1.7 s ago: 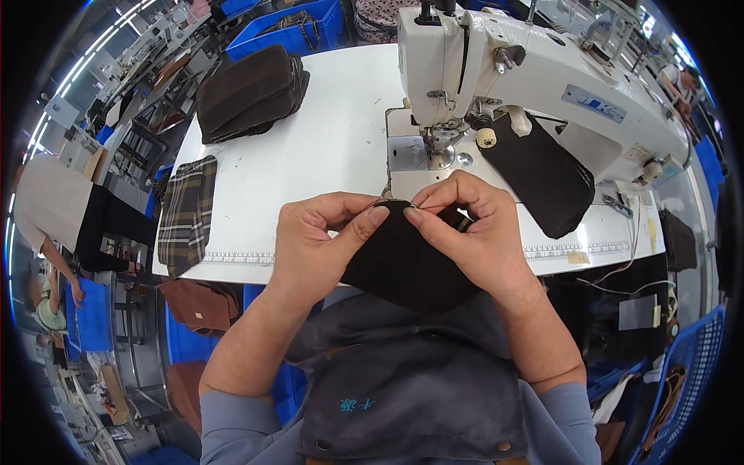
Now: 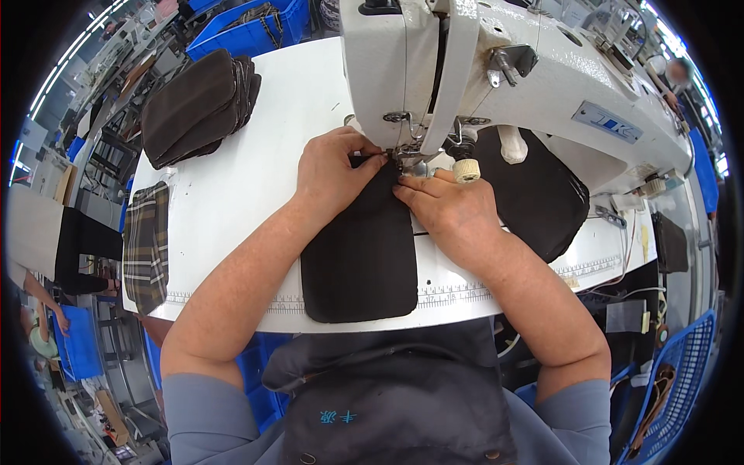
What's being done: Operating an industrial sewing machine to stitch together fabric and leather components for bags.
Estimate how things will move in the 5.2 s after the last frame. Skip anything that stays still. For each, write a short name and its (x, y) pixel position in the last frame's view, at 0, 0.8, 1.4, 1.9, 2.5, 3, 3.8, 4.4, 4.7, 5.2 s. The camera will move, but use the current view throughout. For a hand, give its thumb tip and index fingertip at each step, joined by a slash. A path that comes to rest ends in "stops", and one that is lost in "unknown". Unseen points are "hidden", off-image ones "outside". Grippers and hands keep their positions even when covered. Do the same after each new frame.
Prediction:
dark rounded fabric panel: (360, 242) (352, 226) (356, 222) (355, 221) (355, 223) (354, 220) (348, 181) (342, 137) (328, 139) (316, 181)
left hand: (377, 159)/(373, 156) (380, 305)/(391, 282) (376, 298)/(390, 290) (379, 303)/(390, 295) (383, 290)/(383, 286) (367, 303)/(389, 284) (357, 250)/(386, 246) (359, 189)/(384, 184) (362, 185)/(384, 172) (376, 211)/(383, 172)
right hand: (419, 207)/(402, 191) (425, 277)/(421, 256) (411, 316)/(408, 300) (414, 315)/(412, 306) (408, 296)/(409, 281) (418, 298)/(414, 289) (423, 256)/(418, 243) (417, 206)/(408, 179) (415, 204)/(410, 179) (417, 204)/(412, 185)

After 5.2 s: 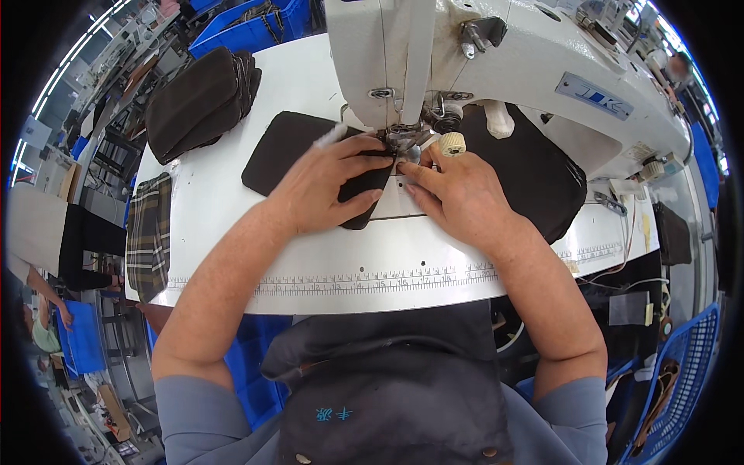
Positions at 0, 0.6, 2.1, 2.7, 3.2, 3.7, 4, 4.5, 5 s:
dark rounded fabric panel: (316, 166) (326, 190) (328, 179) (321, 150) (322, 190) (348, 218) (350, 219) (362, 207) (362, 207)
stack of dark brown panels: (200, 102) (200, 102) (200, 102) (200, 102) (200, 102) (200, 102) (200, 102) (179, 142) (184, 127)
left hand: (374, 195)/(381, 158) (384, 242)/(393, 177) (348, 218)/(383, 213) (348, 172)/(385, 164) (372, 186)/(380, 163) (383, 191)/(382, 153) (387, 194)/(380, 148) (274, 158)/(245, 107) (245, 158)/(229, 109)
right hand: (415, 189)/(409, 170) (414, 217)/(413, 208) (410, 223)/(410, 215) (409, 201)/(408, 170) (412, 199)/(410, 170) (413, 201)/(410, 180) (413, 206)/(409, 185) (426, 207)/(414, 181) (428, 206)/(417, 178)

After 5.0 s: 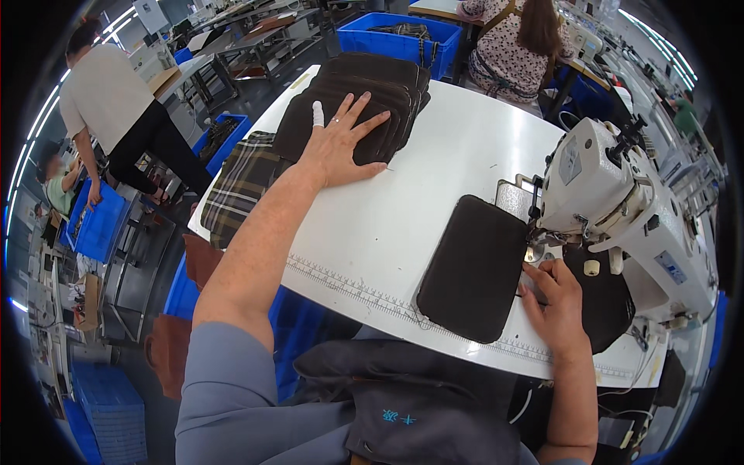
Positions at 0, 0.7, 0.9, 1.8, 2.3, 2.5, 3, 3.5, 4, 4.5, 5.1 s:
dark rounded fabric panel: (474, 269) (472, 261) (471, 264) (471, 264) (476, 263) (467, 266) (477, 241) (488, 203) (455, 215) (450, 240) (455, 233)
left hand: (380, 169)/(386, 117) (469, 334)/(491, 310) (471, 332)/(483, 321) (467, 341)/(476, 337) (476, 325)/(492, 319) (477, 314)/(506, 288) (479, 305)/(503, 284) (489, 261)/(504, 260) (498, 261)/(509, 247) (498, 270)/(511, 248) (500, 260)/(509, 236)
right hand: (524, 291)/(527, 266) (519, 306)/(523, 291) (510, 340)/(515, 326) (484, 366)/(490, 350) (496, 350)/(501, 341) (497, 349)/(501, 344) (506, 315)/(513, 312) (518, 282)/(520, 273) (523, 272)/(526, 259) (523, 277)/(525, 267) (518, 290)/(520, 282)

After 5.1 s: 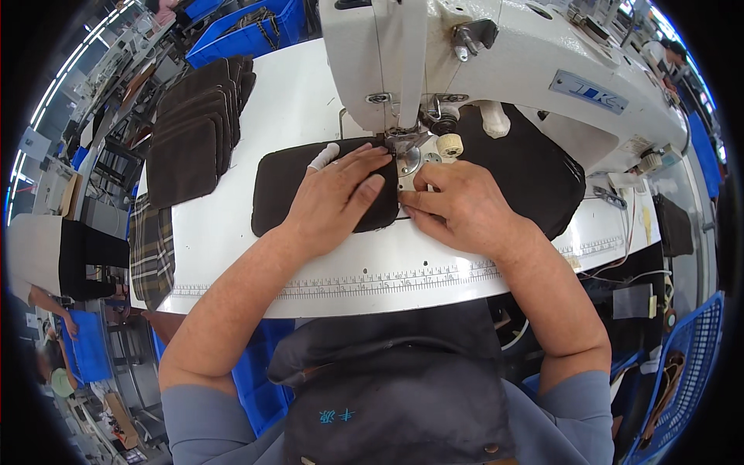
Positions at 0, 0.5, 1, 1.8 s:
dark rounded fabric panel: (324, 186) (327, 181) (328, 165) (320, 154)
left hand: (380, 189)/(381, 159) (379, 207)/(391, 177) (375, 200)/(390, 186) (373, 180)/(386, 167)
right hand: (414, 209)/(412, 201) (411, 230)/(410, 215) (416, 215)/(411, 200) (410, 204)/(406, 169)

